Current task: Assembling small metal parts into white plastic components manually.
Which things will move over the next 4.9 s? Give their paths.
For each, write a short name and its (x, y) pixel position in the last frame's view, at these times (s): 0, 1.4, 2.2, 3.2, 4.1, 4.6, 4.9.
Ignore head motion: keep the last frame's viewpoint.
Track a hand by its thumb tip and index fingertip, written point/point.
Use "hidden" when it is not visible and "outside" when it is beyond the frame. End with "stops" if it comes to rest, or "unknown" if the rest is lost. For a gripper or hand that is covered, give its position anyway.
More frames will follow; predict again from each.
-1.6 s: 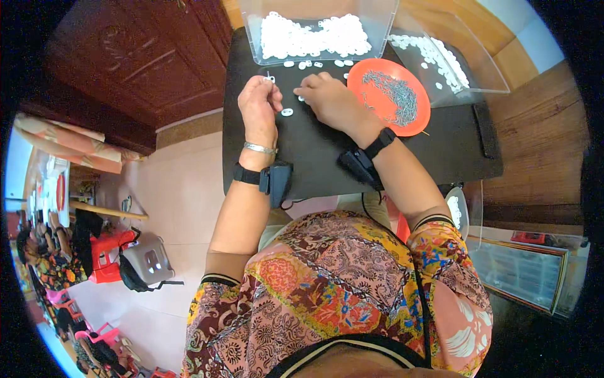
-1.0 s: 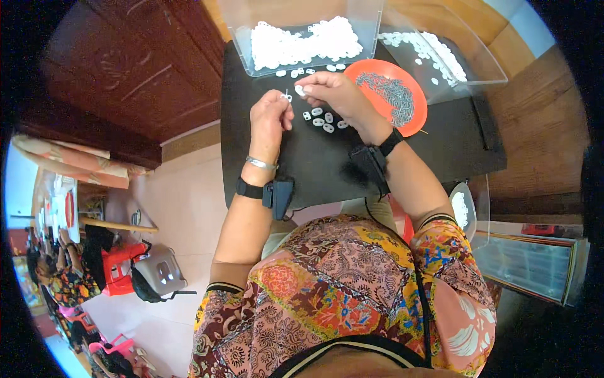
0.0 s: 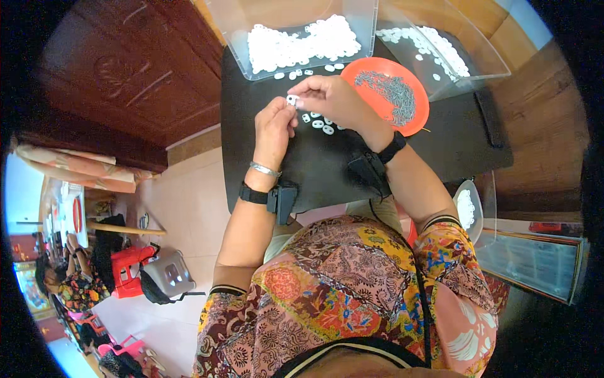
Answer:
left hand: (291, 107)/(295, 117) (283, 104)/(294, 112) (282, 105)/(293, 114) (243, 98)/(255, 100) (252, 96)/(264, 101) (278, 97)/(292, 107) (281, 101)/(289, 107)
right hand: (297, 100)/(294, 96) (295, 114)/(293, 101) (294, 115)/(293, 108) (313, 110)/(309, 104) (310, 111)/(308, 108) (298, 104)/(294, 101) (297, 106)/(294, 101)

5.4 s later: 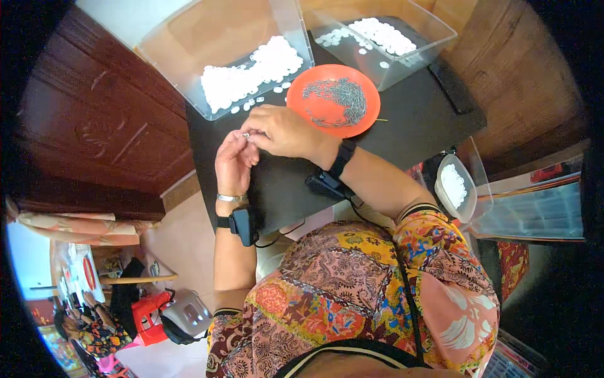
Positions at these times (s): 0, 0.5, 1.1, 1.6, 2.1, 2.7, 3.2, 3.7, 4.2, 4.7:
thin metal pin: hidden hidden hidden hidden hidden hidden (248, 128) (250, 130) (249, 132) (233, 129)
left hand: (239, 134)/(250, 133) (241, 135)/(245, 140) (243, 135)/(247, 138) (244, 136)/(247, 140) (243, 136)/(246, 139) (246, 133)/(248, 135) (247, 134)/(251, 138) (249, 136)/(254, 141) (249, 136)/(255, 141) (232, 133)/(237, 137)
right hand: (253, 137)/(250, 133) (298, 86)/(296, 82) (340, 91)/(338, 89) (324, 92)/(317, 93) (324, 95)/(323, 94) (309, 75)/(309, 74) (249, 121)/(252, 124) (252, 127)/(255, 129) (250, 129)/(256, 129) (276, 135)/(279, 129)

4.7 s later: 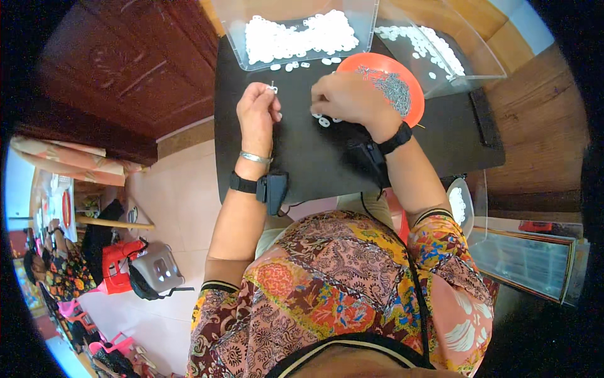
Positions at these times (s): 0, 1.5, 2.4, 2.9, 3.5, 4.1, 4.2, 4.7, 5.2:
small white plastic insert: (274, 90) (285, 95) (289, 96) (291, 99) (291, 100) (291, 100) (291, 100) (288, 98) (290, 94)
thin metal pin: (273, 84) (284, 89) (288, 90) (291, 93) (290, 94) (291, 95) hidden hidden hidden
white oval plastic shell: hidden (293, 81) (296, 83) (293, 87) stops
left hand: (270, 89)/(274, 94) (280, 94)/(284, 100) (284, 96)/(288, 102) (286, 98)/(290, 104) (287, 99)/(289, 107) (287, 99)/(289, 107) (287, 99)/(289, 106) (281, 93)/(287, 99) (279, 92)/(288, 97)
right hand: (315, 105)/(319, 100) (299, 80)/(292, 76) (299, 82)/(291, 79) (298, 84)/(289, 83) (297, 85)/(290, 83) (295, 89)/(289, 88) (295, 89)/(289, 87) (293, 104)/(287, 89) (291, 99)/(287, 82)

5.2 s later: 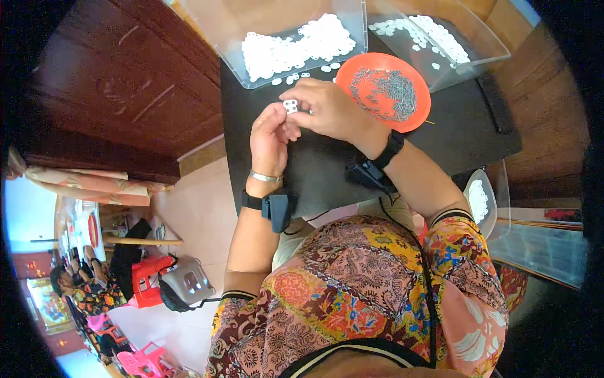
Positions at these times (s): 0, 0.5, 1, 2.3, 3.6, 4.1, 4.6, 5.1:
left hand: (280, 108)/(290, 111) (278, 110)/(285, 113) (278, 108)/(289, 113) (180, 174)/(179, 149) (146, 344)/(123, 311) outside/(139, 373) (228, 95)/(238, 100) (232, 91)/(241, 91)
right hand: (293, 113)/(285, 98) (292, 115)/(284, 102) (291, 117)/(284, 106) (421, 2)/outside (359, 92)/(355, 89) (371, 86)/(367, 84) (311, 108)/(306, 103) (321, 51)/(313, 44)

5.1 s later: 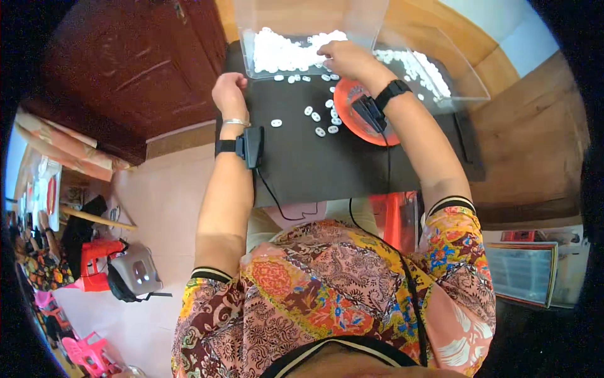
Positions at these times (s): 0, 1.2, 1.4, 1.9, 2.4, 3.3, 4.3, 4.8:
handful of white plastic pieces: (310, 53) (292, 112) (302, 107) stops
small white plastic insert: hidden hidden hidden hidden hidden (300, 94) (277, 83) (283, 83)
left hand: (233, 76)/(242, 78) (259, 75)/(264, 75) (255, 76)/(262, 74) (231, 73)/(239, 72) (256, 73)/(264, 78) (294, 90)/(298, 97) (273, 81)/(276, 90) (278, 81)/(280, 89)
right hand: (326, 61)/(320, 53) (304, 102)/(294, 100) (306, 98)/(301, 96) (307, 122)/(307, 119) (305, 122)/(304, 122) (304, 97)/(301, 90) (369, 96)/(368, 91) (369, 95)/(371, 96)

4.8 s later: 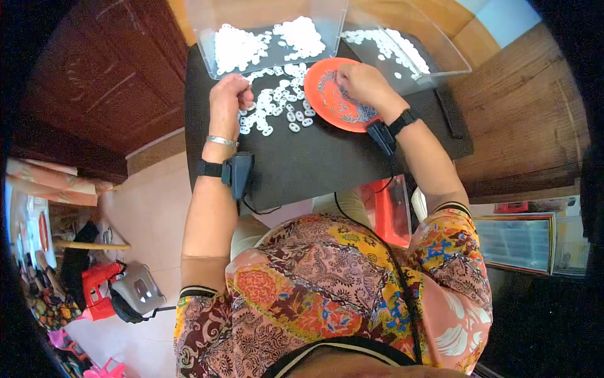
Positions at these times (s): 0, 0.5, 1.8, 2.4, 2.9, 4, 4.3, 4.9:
small white plastic insert: (249, 81) (253, 83) (267, 83) (272, 87) stops
thin metal pin: hidden hidden (280, 70) (273, 83) stops
left hand: (244, 80)/(247, 88) (250, 84)/(253, 88) (267, 86)/(268, 93) (269, 89)/(270, 99) stops
right hand: (343, 81)/(346, 82) (336, 88)/(339, 85) (284, 69)/(283, 72) (277, 78)/(276, 83) stops

